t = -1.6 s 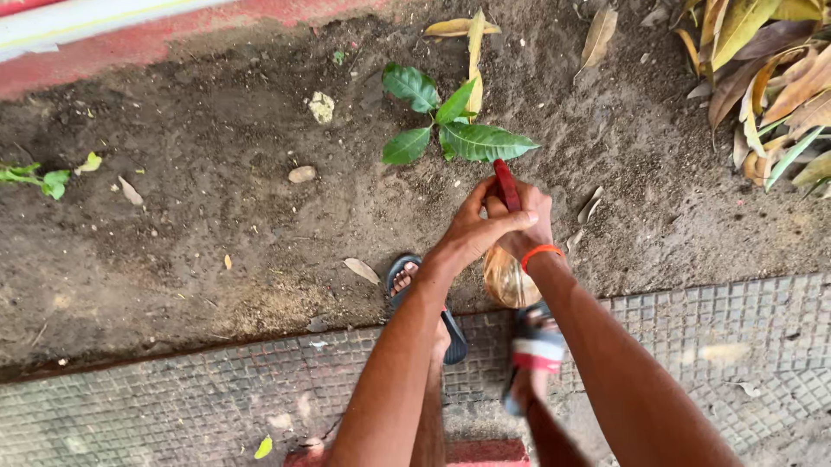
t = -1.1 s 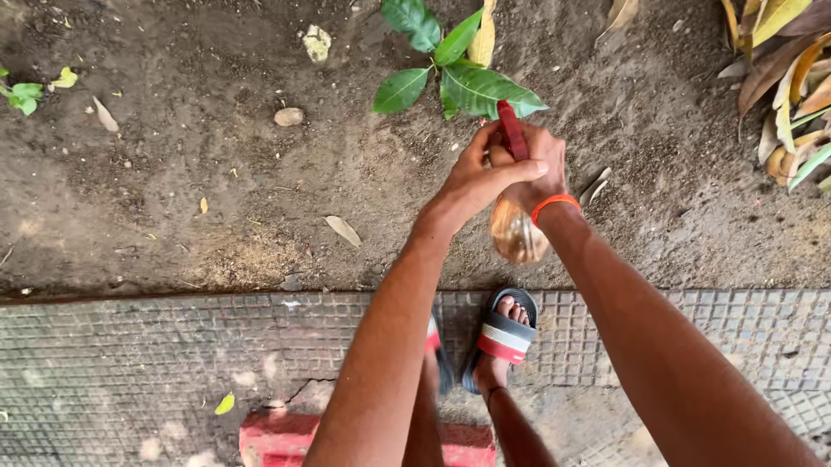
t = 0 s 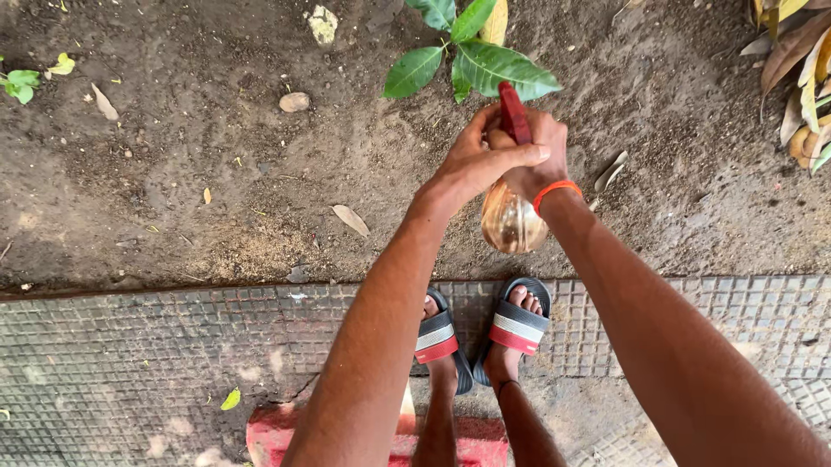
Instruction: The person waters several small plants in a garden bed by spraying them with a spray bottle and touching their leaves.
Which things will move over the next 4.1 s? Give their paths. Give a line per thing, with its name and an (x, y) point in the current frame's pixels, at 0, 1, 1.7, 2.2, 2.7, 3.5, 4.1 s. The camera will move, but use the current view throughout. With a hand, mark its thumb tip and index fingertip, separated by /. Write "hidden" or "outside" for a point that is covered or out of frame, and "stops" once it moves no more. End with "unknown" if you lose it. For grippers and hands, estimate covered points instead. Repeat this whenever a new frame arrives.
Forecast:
amber spray bottle with red trigger head: (514, 175) (509, 163) (529, 171) (534, 196) (554, 216) (588, 185) (584, 159)
left hand: (540, 159)/(498, 107) (535, 184)/(501, 108) (545, 213)/(506, 115) (577, 228)/(510, 125) (591, 231)/(531, 147) (575, 226)/(550, 202) (591, 286)/(556, 255)
right hand: (499, 137)/(502, 135) (497, 146)/(495, 128) (509, 152)/(513, 143) (521, 143)/(524, 145) (536, 178)/(540, 170) (562, 143)/(557, 143) (553, 109)/(557, 112)

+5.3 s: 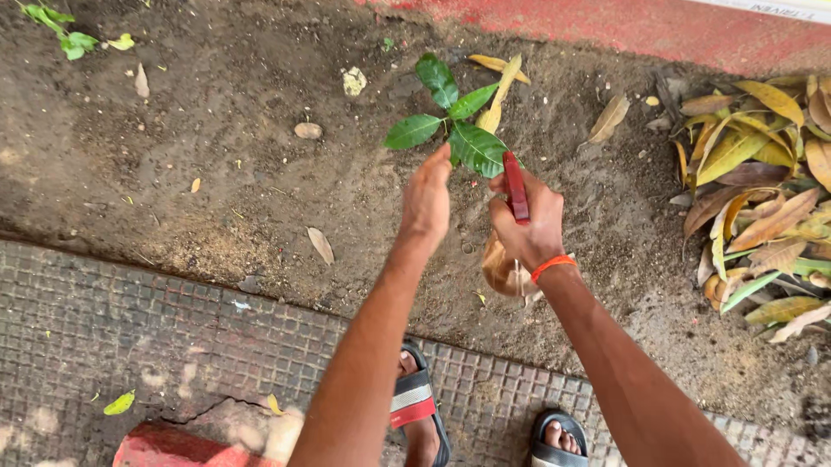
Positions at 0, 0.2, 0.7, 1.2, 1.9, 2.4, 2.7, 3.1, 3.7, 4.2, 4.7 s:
amber spray bottle with red trigger head: (514, 231) (513, 230) (514, 234) (517, 237) (537, 239) (561, 262) (556, 263) (530, 263) (539, 267) (587, 266) (604, 272)
left hand: (445, 161)/(445, 145) (448, 145)/(457, 126) (444, 142)/(447, 137) (444, 152)/(445, 149) (421, 161)/(414, 146) (411, 183)/(406, 168) (413, 194)/(388, 142) (411, 191)/(389, 140) (404, 188)/(396, 142) (427, 186)/(402, 141) (445, 194)/(437, 140)
right hand: (499, 201)/(496, 186) (496, 198)/(494, 192) (494, 187)/(498, 195) (501, 202)/(500, 201) (504, 204)/(505, 204) (527, 234)/(524, 232) (518, 234)/(526, 235) (490, 241)/(498, 236) (499, 243)/(504, 239) (551, 238)/(552, 235) (565, 244)/(575, 249)

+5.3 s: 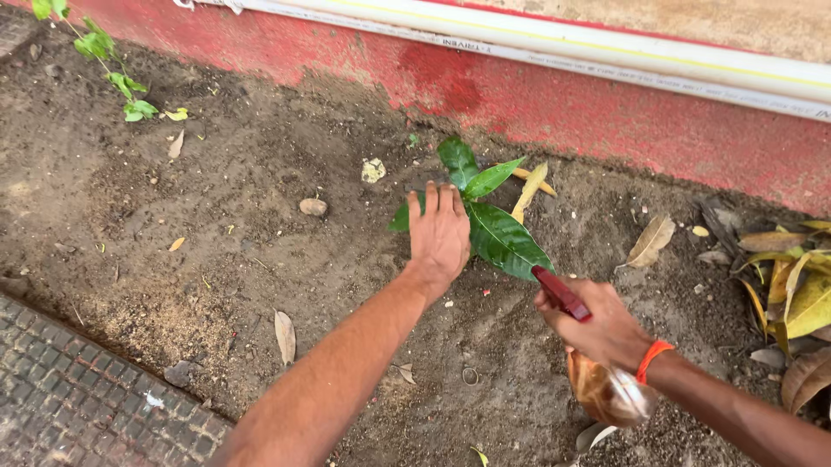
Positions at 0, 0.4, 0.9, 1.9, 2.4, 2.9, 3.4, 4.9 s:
amber spray bottle with red trigger head: (592, 352) (590, 347) (592, 348) (617, 347) (636, 360) (589, 329) (611, 325) (599, 300)
left hand: (457, 243)/(449, 189) (464, 245)/(453, 190) (472, 237)/(465, 188) (480, 226)/(489, 196) (471, 229)/(484, 194) (468, 235)/(472, 192) (440, 233)/(446, 201) (446, 252)/(453, 228)
right hand: (549, 309)/(544, 305) (546, 300)/(546, 300) (544, 297)/(546, 300) (571, 287)/(578, 305) (581, 302)/(588, 309) (544, 272)/(551, 280) (559, 271)/(558, 277) (546, 254)/(547, 256)

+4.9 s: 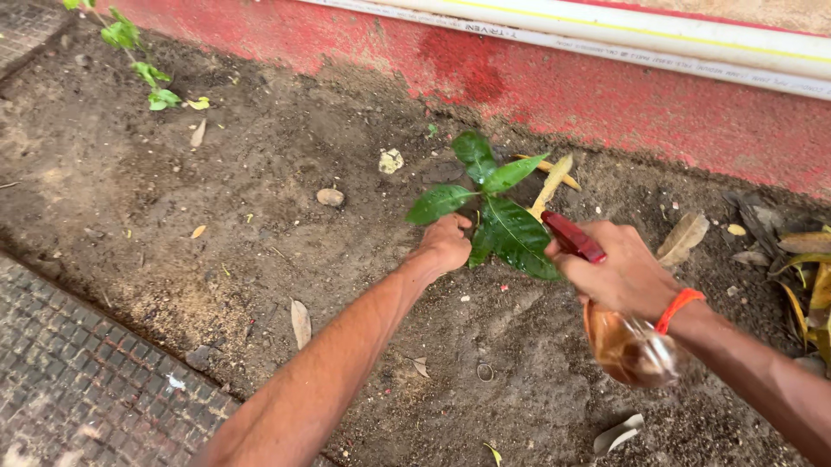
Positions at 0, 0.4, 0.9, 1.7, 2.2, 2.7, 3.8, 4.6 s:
amber spray bottle with red trigger head: (612, 307) (551, 278) (322, 223) (120, 64) (88, 23) (128, 68) (153, 101) (162, 134)
left hand: (457, 249)/(465, 224) (431, 241)/(451, 234) (300, 132)/(339, 156) (94, 78)/(135, 101) (88, 104)/(109, 118) (83, 98)/(105, 112) (175, 14)/(202, 41) outside/(184, 15)
right hand: (558, 258)/(559, 259) (515, 237)/(512, 238) (291, 191)/(291, 165) (98, 22)/(122, 41) (87, 5)/(95, 9) (134, 44)/(144, 50) (149, 82)/(156, 85) (151, 106)/(162, 116)

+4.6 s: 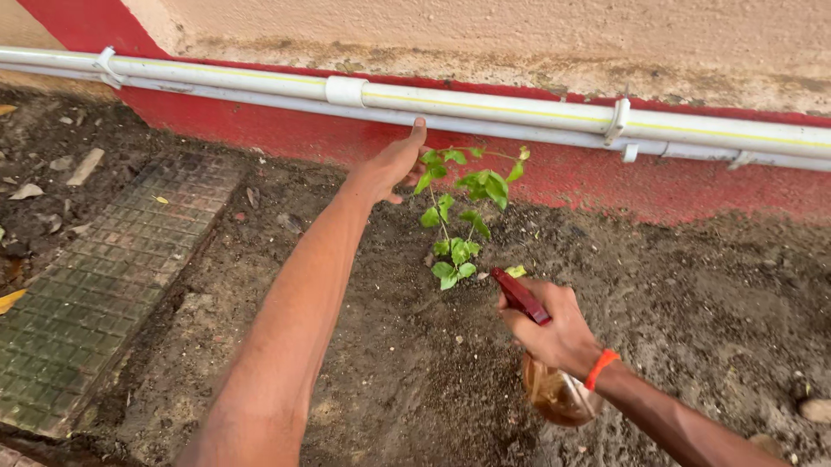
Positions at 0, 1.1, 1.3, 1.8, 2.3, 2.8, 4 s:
amber spray bottle with red trigger head: (548, 353) (535, 333) (543, 338) (535, 321) (540, 342) (549, 356) (564, 351)
left hand: (421, 125)/(425, 150) (420, 113)/(418, 130) (420, 114)/(419, 130) (417, 115)/(417, 134) (417, 116)/(416, 131) (398, 145)/(414, 164) (418, 168)/(432, 193)
right hand: (510, 310)/(509, 315) (529, 302)/(513, 289) (533, 293)/(522, 293) (530, 296)/(515, 277) (523, 312)/(506, 302) (515, 315)/(512, 318) (529, 302)/(531, 299)

